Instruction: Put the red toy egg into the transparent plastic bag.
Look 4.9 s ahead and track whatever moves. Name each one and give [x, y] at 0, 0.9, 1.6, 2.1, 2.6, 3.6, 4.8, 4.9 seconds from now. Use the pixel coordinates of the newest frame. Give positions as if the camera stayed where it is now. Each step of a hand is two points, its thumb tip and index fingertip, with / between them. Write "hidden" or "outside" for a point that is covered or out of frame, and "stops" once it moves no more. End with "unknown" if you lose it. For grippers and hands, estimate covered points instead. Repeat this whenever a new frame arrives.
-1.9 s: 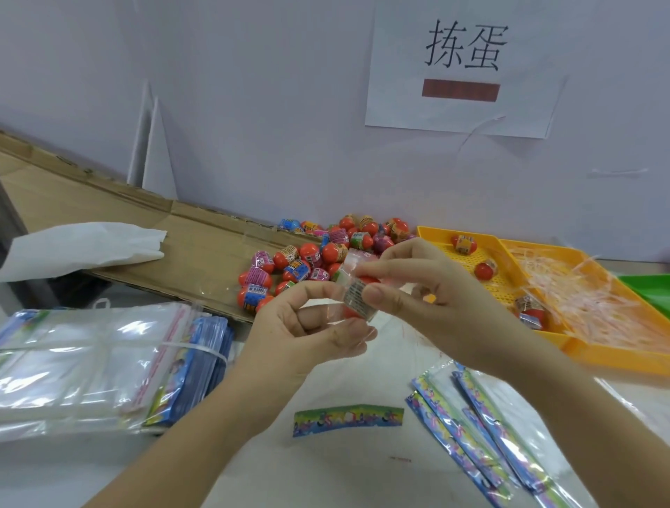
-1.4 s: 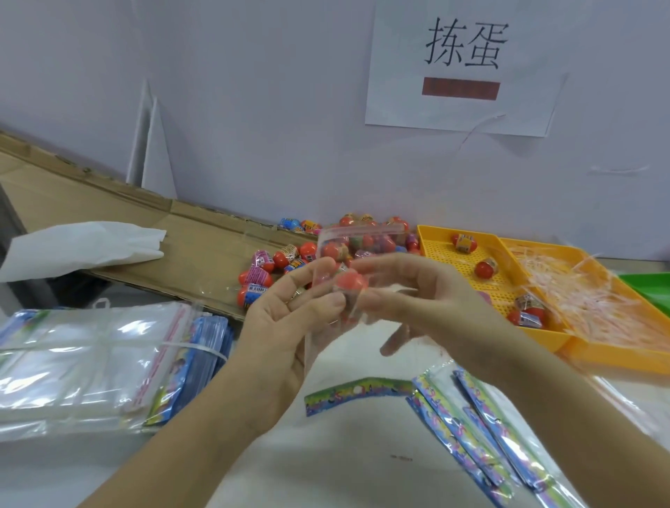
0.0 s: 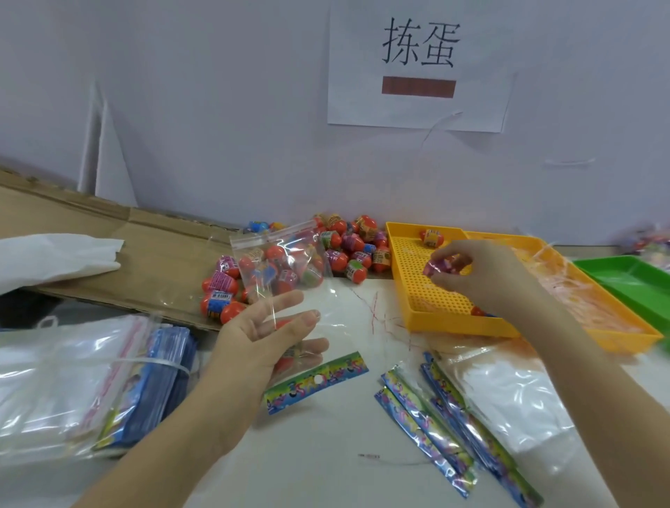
clear plastic bag with colorful header: [295, 314] [302, 322] [336, 345] [332, 372] [315, 335] [327, 348] [328, 360] [328, 363]
red egg with gray label: [283, 359] [287, 360] [313, 362] [316, 386] [303, 362] [309, 379] [312, 394] [312, 397]
red egg with blue label: [482, 311] [483, 261] [341, 286] [340, 342] [301, 314] [344, 356] [346, 380] [346, 383]
red egg with purple label: [441, 268] [424, 293] stops
red egg with tan label: [492, 296] [492, 296] [492, 296] [492, 296] [492, 296] [379, 225] [335, 268] [334, 274]
left hand: [314, 328]/[310, 295] [317, 334]/[309, 295] [353, 365]/[349, 306] [335, 342]/[357, 325] [304, 302]/[320, 299] [323, 321]/[331, 286] [343, 360]/[330, 288] [370, 375]/[334, 285]
right hand: [428, 272]/[428, 260] [459, 264]/[465, 257] [340, 308]/[336, 268] [345, 310]/[323, 291] [479, 266]/[472, 262] [375, 233]/[378, 199] [356, 255]/[350, 266] [359, 257]/[343, 271]

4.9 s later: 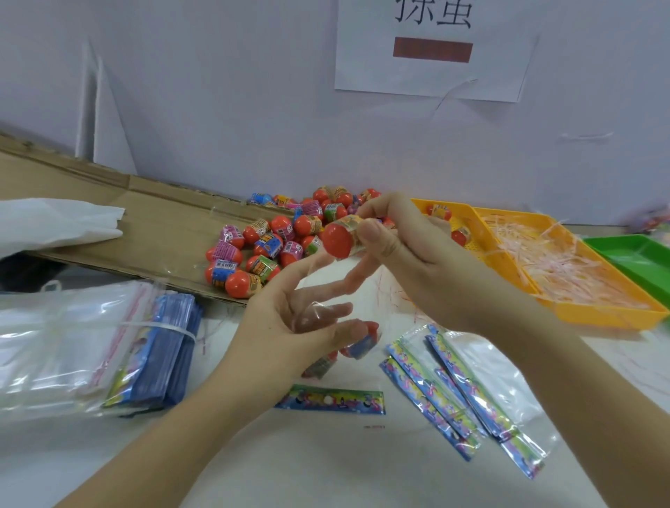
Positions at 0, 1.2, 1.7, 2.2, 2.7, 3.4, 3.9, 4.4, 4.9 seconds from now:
clear plastic bag with colorful header: [335, 330] [323, 311] [290, 311] [300, 306] [302, 312] [303, 307] [314, 328] [314, 338] [311, 337]
red egg with gray label: [319, 362] [307, 340] [293, 335] [297, 337] [298, 338] [292, 334] [301, 358] [306, 365] [303, 365]
red egg with blue label: [360, 340] [339, 311] [314, 299] [324, 306] [325, 306] [327, 309] [336, 340] [335, 345] [338, 346]
red egg with tan label: [344, 237] [300, 281] [276, 305] [278, 294] [279, 294] [276, 296] [301, 317] [300, 320] [299, 322]
red egg with green label: [313, 246] [313, 246] [317, 243] [313, 239] [317, 272] [303, 282] [328, 308] stops
left hand: [378, 341]/[342, 253] [325, 296]/[307, 240] [291, 277]/[256, 241] [322, 304]/[303, 243] [325, 305]/[312, 243] [275, 265]/[288, 248] [314, 283]/[309, 233] [316, 294]/[316, 241] [307, 284]/[314, 244]
right hand: [371, 219]/[353, 236] [338, 229]/[315, 221] [314, 247]/[302, 225] [313, 226]/[286, 202] [303, 246]/[284, 250] [310, 247]/[313, 254] [304, 248]/[289, 234] [316, 237]/[320, 248] [414, 196]/[412, 196]

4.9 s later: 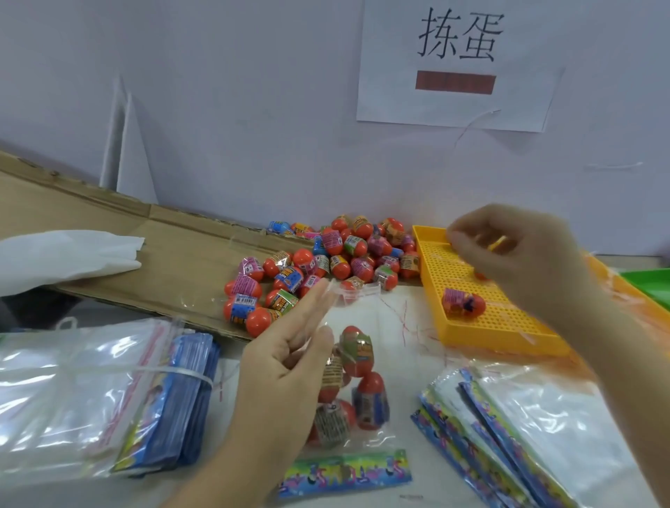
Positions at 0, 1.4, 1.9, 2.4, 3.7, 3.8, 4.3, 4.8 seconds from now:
clear plastic bag with colorful header: [340, 390] hidden hidden hidden [340, 343] [339, 343] [345, 357] [352, 360]
red egg with gray label: [332, 423] hidden hidden hidden [332, 369] [330, 372] [329, 375] [336, 380]
red egg with blue label: [371, 401] hidden hidden hidden [370, 351] [368, 352] [369, 359] [375, 365]
red egg with tan label: [330, 377] hidden hidden hidden [318, 329] [318, 332] [317, 336] [322, 351]
red egg with green label: [356, 351] hidden hidden hidden [345, 307] [345, 310] [346, 313] [352, 323]

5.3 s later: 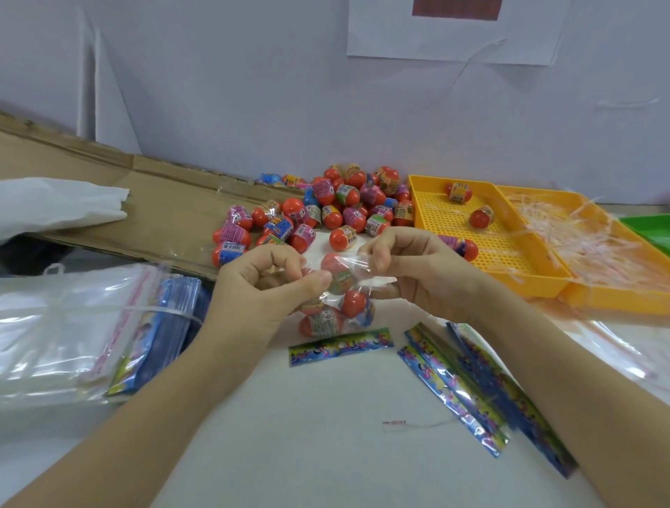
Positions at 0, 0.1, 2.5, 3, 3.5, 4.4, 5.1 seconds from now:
clear plastic bag with colorful header: hidden hidden hidden hidden [305, 253] [289, 275] [301, 240]

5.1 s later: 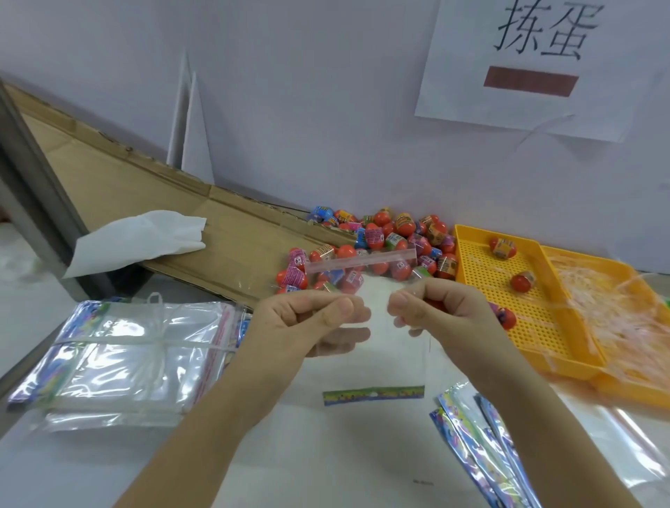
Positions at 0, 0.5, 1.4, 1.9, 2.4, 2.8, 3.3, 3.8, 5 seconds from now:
clear plastic bag with colorful header: [368, 330] [336, 306] [367, 324] [367, 336] [339, 347] [364, 361] [358, 335] [329, 299] [352, 321]
red egg with orange label: [438, 298] [438, 298] [494, 253] [408, 272] [377, 293] [357, 316] [341, 339] [314, 326] [318, 328]
left hand: [364, 303]/[365, 293] [337, 289]/[329, 291] [350, 308]/[357, 300] [372, 329]/[374, 314] [376, 331]/[359, 305] [378, 329]/[380, 289] [335, 296]/[343, 276] [331, 295]/[335, 300] [378, 326]/[356, 293]
right hand: [395, 297]/[383, 309] [391, 300]/[390, 284] [477, 278]/[498, 229] [394, 285]/[407, 231] [381, 302]/[381, 275] [378, 304]/[354, 294] [346, 344]/[351, 281] [391, 265]/[382, 256] [355, 278]/[359, 246]

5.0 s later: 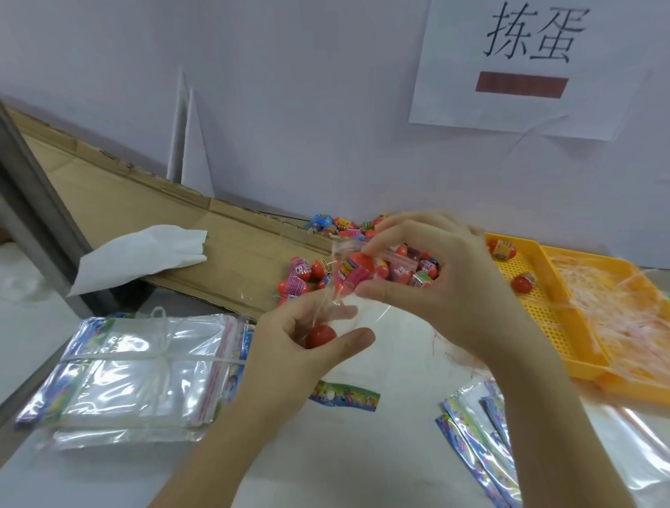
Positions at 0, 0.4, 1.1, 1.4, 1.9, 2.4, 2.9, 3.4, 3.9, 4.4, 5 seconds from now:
clear plastic bag with colorful header: [354, 330] [347, 331] [315, 311] [319, 314] [328, 319] [342, 335] [351, 345] [351, 338] [329, 313] [310, 305] [334, 312]
red egg with orange label: [320, 338] [320, 355] [294, 340] [298, 346] [313, 353] [320, 363] [329, 373] [326, 365] [315, 343] [297, 335] [315, 353]
red egg with pink label: [353, 272] [329, 294] [290, 286] [293, 294] [306, 306] [321, 310] [337, 321] [328, 314] [308, 293] [287, 282] [313, 305]
red egg with pink label: hidden hidden [347, 298] [367, 299] [346, 245] [350, 281] [369, 302] [363, 338] [346, 331] [323, 319] [336, 340]
red egg with gray label: hidden hidden hidden [416, 284] [416, 284] [416, 284] hidden hidden hidden hidden [383, 223]
left hand: [379, 334]/[356, 301] [349, 315]/[353, 297] [312, 286]/[318, 282] [332, 287]/[323, 291] [342, 303]/[335, 284] [356, 315]/[355, 287] [369, 331]/[367, 299] [346, 313]/[354, 295] [322, 294]/[320, 273] [302, 285]/[306, 268] [344, 310]/[338, 280]
right hand: [355, 288]/[358, 255] [350, 270]/[328, 277] [383, 253]/[376, 223] [357, 296]/[353, 274] [365, 247]/[359, 206] [356, 280]/[337, 261] [371, 290]/[357, 280] [357, 286]/[338, 278] [326, 302]/[323, 290] [373, 271]/[390, 234] [387, 243]/[380, 193]

